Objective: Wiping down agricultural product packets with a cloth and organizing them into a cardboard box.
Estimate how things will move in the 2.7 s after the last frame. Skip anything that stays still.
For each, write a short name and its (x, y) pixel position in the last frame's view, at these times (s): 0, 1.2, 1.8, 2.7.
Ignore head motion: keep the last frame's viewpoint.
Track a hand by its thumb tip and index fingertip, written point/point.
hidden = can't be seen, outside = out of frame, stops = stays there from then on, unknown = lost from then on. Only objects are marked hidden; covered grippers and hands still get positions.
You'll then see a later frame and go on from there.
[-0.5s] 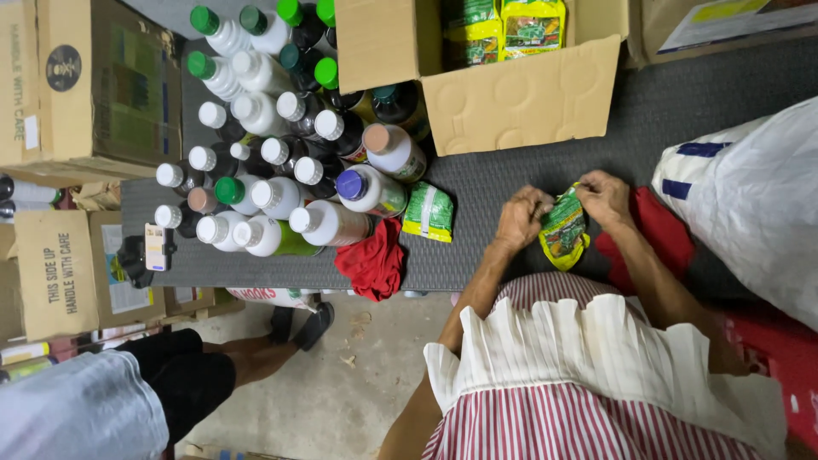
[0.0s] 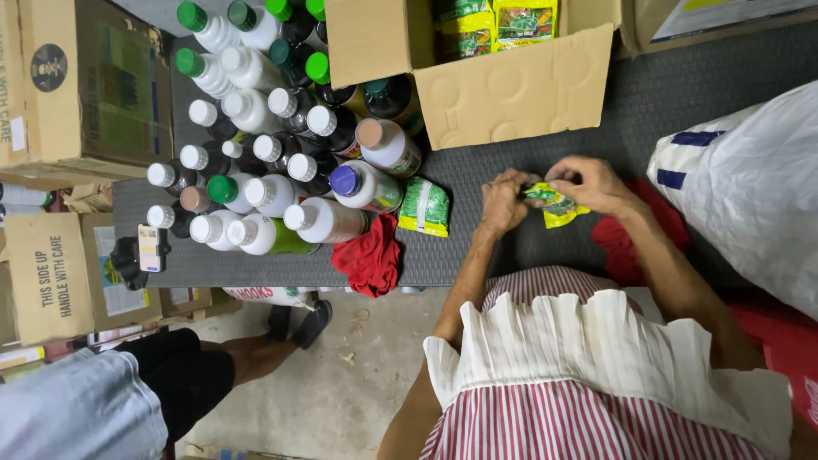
green and yellow product packet: (555, 203) (539, 192) stops
left hand: (529, 203)/(535, 180) (526, 196)/(515, 190) (529, 189)/(513, 178) (507, 212)/(513, 193)
right hand: (553, 187)/(552, 176) (554, 195)/(561, 179) (554, 188)/(563, 178) (569, 214)/(566, 211)

